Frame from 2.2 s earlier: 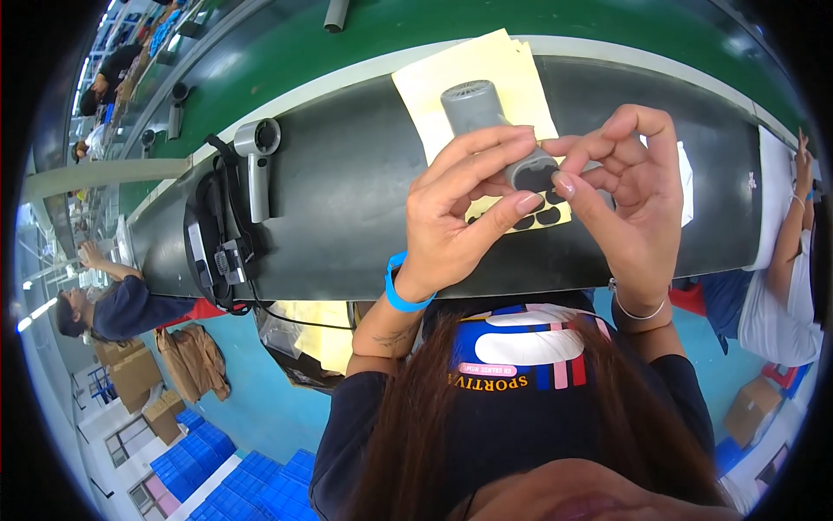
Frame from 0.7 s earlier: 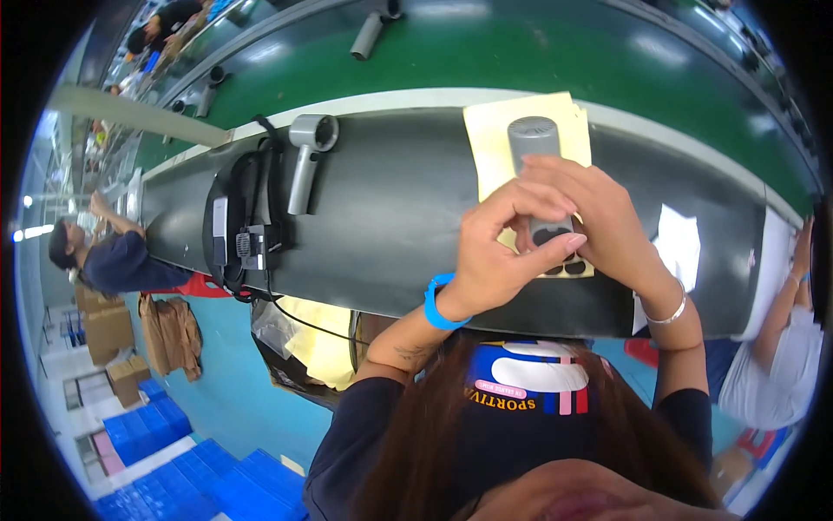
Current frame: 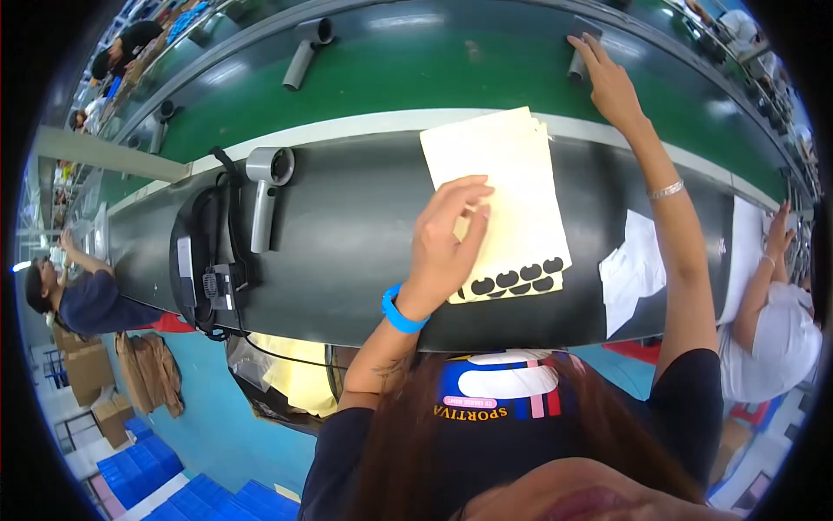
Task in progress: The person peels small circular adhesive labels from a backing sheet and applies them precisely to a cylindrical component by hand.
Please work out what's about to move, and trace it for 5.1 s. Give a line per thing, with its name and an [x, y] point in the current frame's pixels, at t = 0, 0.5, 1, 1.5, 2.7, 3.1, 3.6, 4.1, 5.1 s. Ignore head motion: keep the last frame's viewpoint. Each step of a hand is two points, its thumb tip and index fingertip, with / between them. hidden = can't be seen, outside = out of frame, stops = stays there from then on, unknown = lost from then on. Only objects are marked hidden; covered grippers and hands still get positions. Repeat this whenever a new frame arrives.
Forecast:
grey hair dryer body: [582, 55] [543, 60] stops
grey hair dryer body: [265, 191] [265, 191] [319, 220] [421, 236] [443, 228] [433, 220] [433, 226] stops
round black adhesive label: hidden hidden [311, 219] [456, 267] [475, 286] [502, 261] [472, 266] stops
left hand: [482, 208]/[488, 192] [337, 200]/[314, 182] [330, 220]/[301, 205] [450, 263]/[444, 232] [455, 268]/[467, 232] [451, 250]/[454, 215] [467, 279]/[454, 224] [466, 272]/[456, 225] [462, 275]/[460, 226]
right hand: [594, 77]/[572, 44] [569, 193]/[559, 181] [530, 243]/[519, 233] [479, 278]/[462, 250] [498, 291]/[493, 290] [516, 269]/[536, 221] [486, 270]/[514, 215] [486, 266]/[495, 232] [487, 265]/[509, 225]

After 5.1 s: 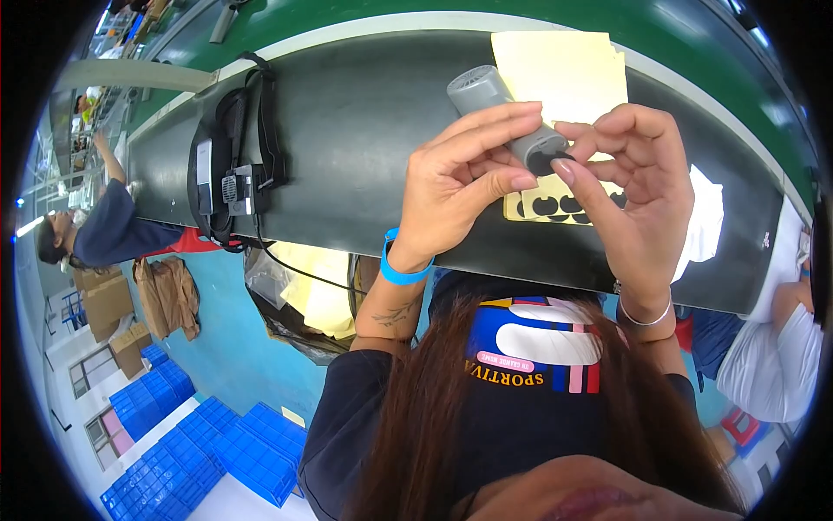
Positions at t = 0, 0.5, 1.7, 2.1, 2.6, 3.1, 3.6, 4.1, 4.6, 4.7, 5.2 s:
grey hair dryer body: [505, 117] [506, 118] [511, 123] [493, 114] [474, 116] [481, 109] [465, 111] [471, 110] [462, 109] [458, 108] [472, 127]
round black adhesive label: [549, 160] [549, 161] [560, 168] [525, 157] [470, 147] [486, 137] [458, 135] [459, 126] [452, 116] [446, 117] [468, 135]
left hand: [530, 177]/[534, 119] [528, 178]/[538, 123] [543, 189]/[550, 135] [513, 175]/[519, 124] [498, 148]/[494, 118] [433, 104]/[496, 110] [445, 119]/[465, 95] [460, 117]/[496, 102] [453, 118]/[488, 101] [450, 119]/[487, 100] [459, 142]/[485, 104]
right hand: [564, 166]/[597, 121] [562, 167]/[597, 126] [582, 170]/[618, 118] [579, 146]/[603, 73] [504, 145]/[484, 111] [524, 135]/[485, 101] [488, 143]/[474, 109] [476, 146]/[477, 115] [473, 142]/[469, 124] [469, 142]/[469, 126] [469, 163]/[464, 128]

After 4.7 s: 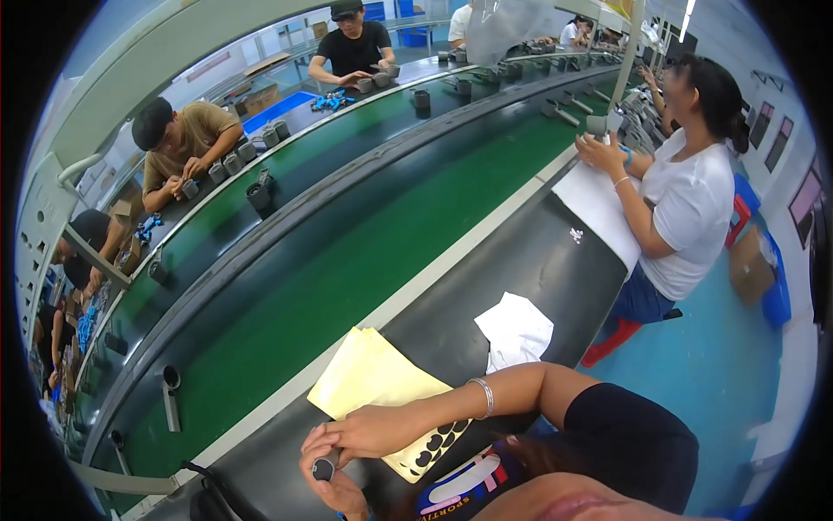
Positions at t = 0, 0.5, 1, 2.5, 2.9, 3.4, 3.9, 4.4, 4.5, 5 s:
grey hair dryer body: [325, 455] [340, 460] [333, 280] [302, 305] stops
round black adhesive label: [323, 469] [339, 471] [353, 314] hidden hidden hidden hidden hidden hidden hidden
left hand: [321, 480]/[329, 450] [334, 488]/[330, 453] [330, 458]/[305, 430] [358, 429]/[350, 416] [365, 425]/[353, 412] stops
right hand: [348, 465]/[341, 455] [357, 478]/[337, 463] [355, 306]/[330, 296] [455, 292]/[443, 281] [608, 312]/[615, 248] [756, 338]/[776, 310] [746, 301]/[761, 282] unknown

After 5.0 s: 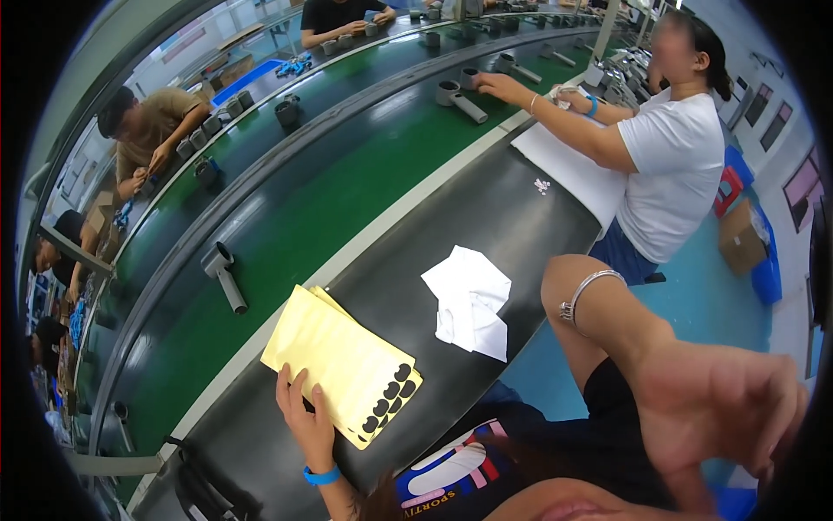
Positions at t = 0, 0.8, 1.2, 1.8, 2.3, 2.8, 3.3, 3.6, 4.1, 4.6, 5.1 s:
grey hair dryer body: [458, 100] [458, 100] [458, 100] [458, 100] [404, 128] [350, 271] [249, 459] [239, 476] [262, 458] [276, 442] [271, 446]
round black adhesive label: [402, 373] [402, 373] [389, 365] hidden hidden [374, 178] [309, 358] [357, 390] [350, 416] stops
yellow label backing sheet: [338, 362] [341, 362] [326, 360] [322, 354] [318, 359] stops
left hand: [315, 390]/[304, 376] [340, 386]/[314, 368] [351, 384]/[324, 362] [374, 390]/[348, 362] [374, 390]/[348, 363] [375, 390]/[336, 357] [348, 400]/[319, 379] [346, 401]/[328, 384] [359, 410]/[339, 387] [373, 415]/[347, 385] [369, 414]/[346, 384]

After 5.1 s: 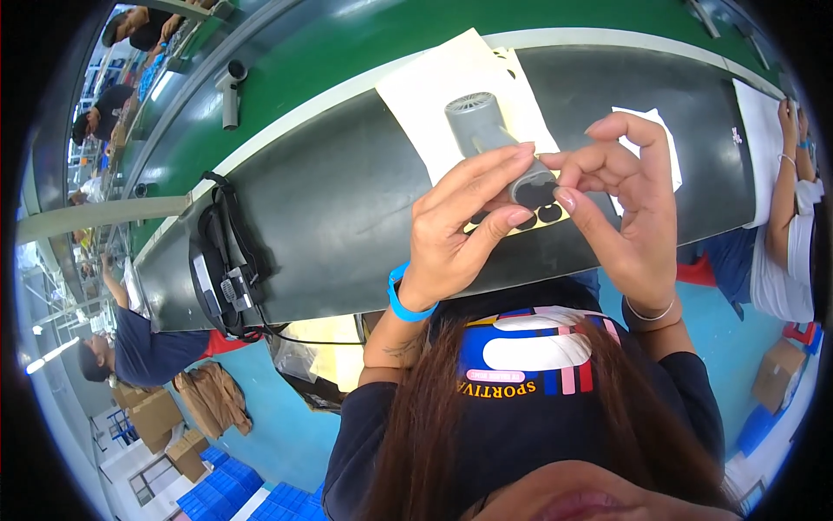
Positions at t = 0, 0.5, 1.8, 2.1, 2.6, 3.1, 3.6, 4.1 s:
grey hair dryer body: [495, 145] [492, 145] [485, 148] [478, 137] [461, 141] outside outside outside
round black adhesive label: [538, 193] [533, 192] [527, 194] [482, 177] hidden hidden hidden hidden
left hand: [526, 210]/[527, 154] [524, 208]/[525, 156] [516, 206]/[520, 161] [478, 191]/[478, 141] [428, 175]/[446, 166] [467, 155]/[452, 114] [484, 154]/[477, 121] [496, 173]/[478, 127]
right hand: [564, 194]/[592, 125] [562, 194]/[590, 127] [562, 180]/[577, 129] [510, 173]/[470, 133] [454, 185]/[446, 156] outside [547, 110]/[538, 100] [535, 195]/[539, 184]

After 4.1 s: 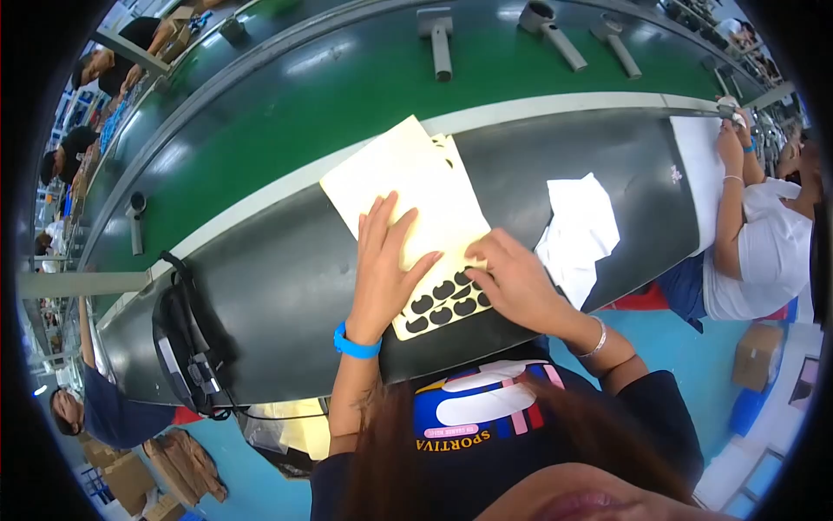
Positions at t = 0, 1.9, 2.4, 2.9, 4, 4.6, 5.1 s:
grey hair dryer body: [551, 33] [405, 218] [416, 229] [426, 235] [426, 235] [428, 235] [420, 236]
round black adhesive label: [465, 276] [420, 187] [460, 292] [459, 291] [461, 288] [465, 287] [458, 289]
left hand: [435, 255]/[415, 213] [418, 241]/[399, 205] [433, 269]/[434, 231] [451, 285]/[460, 246] [454, 286]/[463, 245] [455, 285]/[466, 246] [451, 284]/[460, 249]
right hand: [473, 273]/[477, 263] [463, 242]/[466, 168] [489, 279]/[502, 232] [487, 281]/[504, 238] [491, 277]/[506, 239] [497, 276]/[504, 233] [503, 260]/[515, 209]

